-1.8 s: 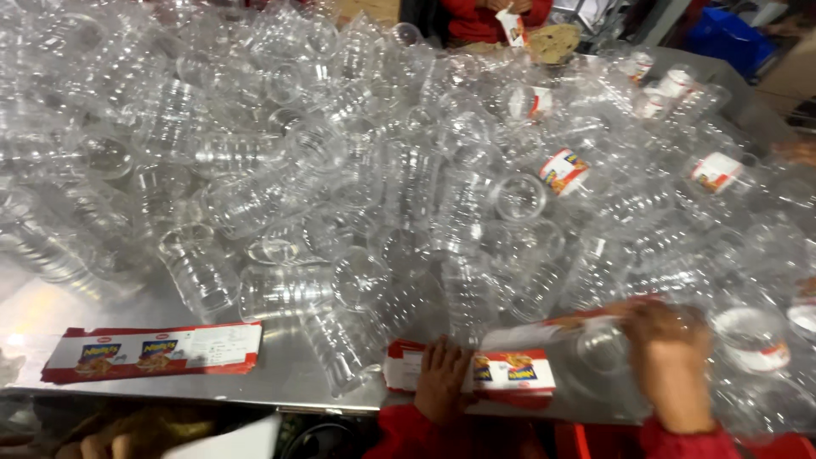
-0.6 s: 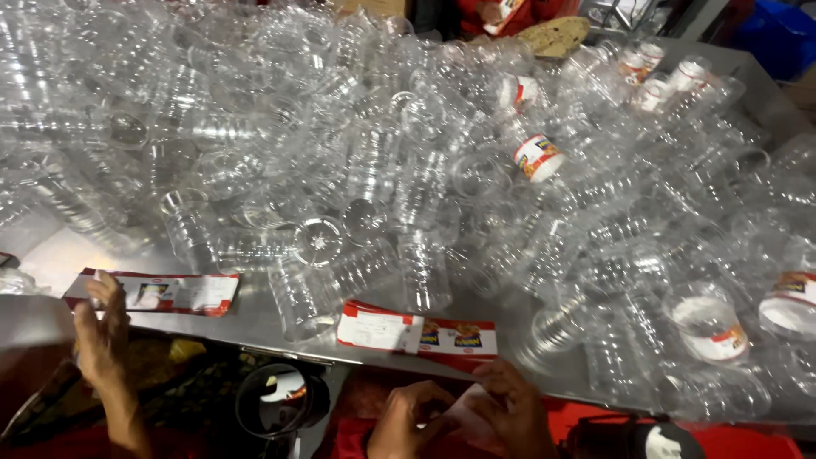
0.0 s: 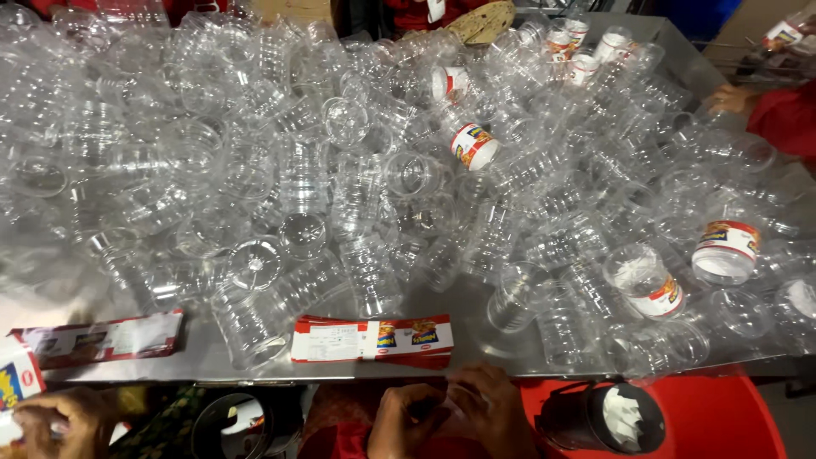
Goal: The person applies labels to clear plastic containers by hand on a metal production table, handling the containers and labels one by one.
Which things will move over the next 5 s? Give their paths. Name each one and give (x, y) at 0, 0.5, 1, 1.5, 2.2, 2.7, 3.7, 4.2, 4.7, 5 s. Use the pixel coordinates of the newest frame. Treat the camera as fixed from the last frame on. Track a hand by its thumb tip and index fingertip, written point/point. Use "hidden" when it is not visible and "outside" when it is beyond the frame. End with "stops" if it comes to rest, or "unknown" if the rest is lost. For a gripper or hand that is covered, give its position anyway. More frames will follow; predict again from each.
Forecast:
red and white printed label: (453, 403) (458, 409) (464, 414) (383, 355) (416, 353) (418, 362) (427, 366) (435, 385) (453, 409) (471, 442)
small white backing paper strip: hidden hidden hidden hidden (450, 375) (453, 379) (472, 410) (635, 406) hidden hidden
left hand: (446, 413)/(442, 397) (449, 411)/(448, 397) (450, 418)/(446, 399) (373, 360)/(347, 322) (429, 395)/(404, 342) (433, 407)/(412, 356) (437, 420)/(427, 360) (390, 385)/(415, 346) (167, 383)/(216, 371) (283, 372)/(298, 349)
right hand: (452, 394)/(455, 377) (447, 398)/(451, 385) (486, 376)/(485, 381) (440, 404)/(436, 370) (434, 408)/(435, 390) (449, 401)/(443, 387) (519, 367)/(512, 372) (625, 403)/(623, 394) (618, 378)/(610, 369) (454, 434)/(437, 417)

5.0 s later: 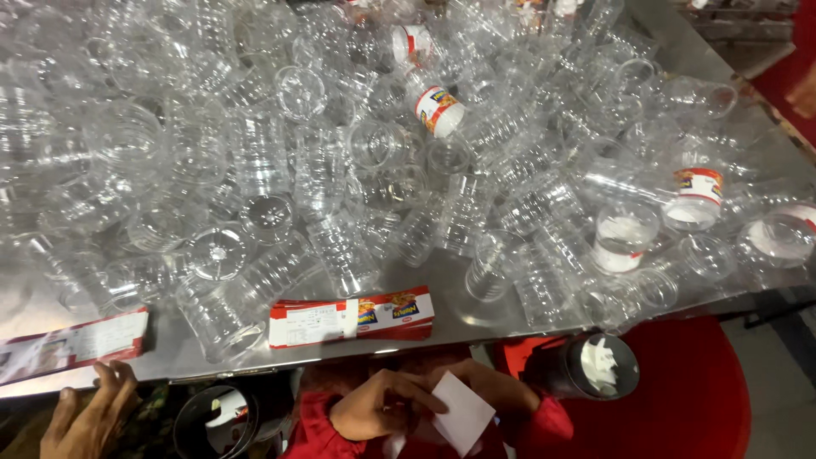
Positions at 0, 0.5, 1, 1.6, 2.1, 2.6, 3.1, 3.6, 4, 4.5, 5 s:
red and white printed label: (456, 412) (458, 349) (467, 393) (433, 424) (424, 426) (404, 406) (383, 365) (376, 339) (375, 340) (547, 185) (590, 67)
clear plastic jar: (344, 255) (333, 233) (414, 409) (413, 429) (408, 430) (402, 414) (375, 334) (377, 339) (373, 341) (547, 191) (592, 70)
left hand: (261, 367)/(274, 342) (356, 245)/(295, 219) (397, 392)/(389, 352) (402, 431)/(406, 375) (399, 431)/(404, 378) (390, 403)/(379, 402) (348, 357)/(359, 360) (372, 367)/(378, 366) (388, 368)/(385, 381) (381, 342)/(361, 313) (387, 341)/(377, 295)
right hand: (440, 407)/(422, 392) (478, 343)/(467, 339) (479, 379)/(480, 385) (447, 410)/(456, 413) (442, 411)/(451, 413) (436, 394)/(424, 380) (423, 398)/(432, 369) (419, 363)/(412, 345) (420, 328)/(434, 310) (586, 220)/(556, 213) (430, 312)/(425, 293)

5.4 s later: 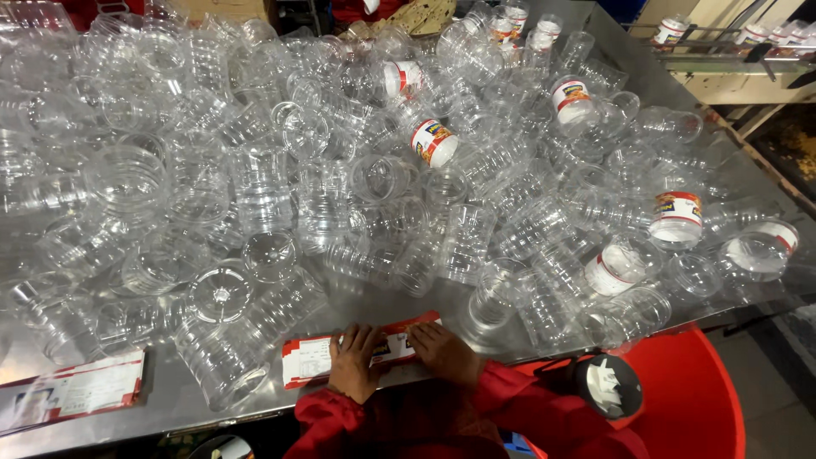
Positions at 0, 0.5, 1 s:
red and white printed label: (362, 349) (375, 350) (484, 236)
right hand: (422, 353)/(411, 334) (428, 352)/(428, 349) (537, 295)/(531, 291)

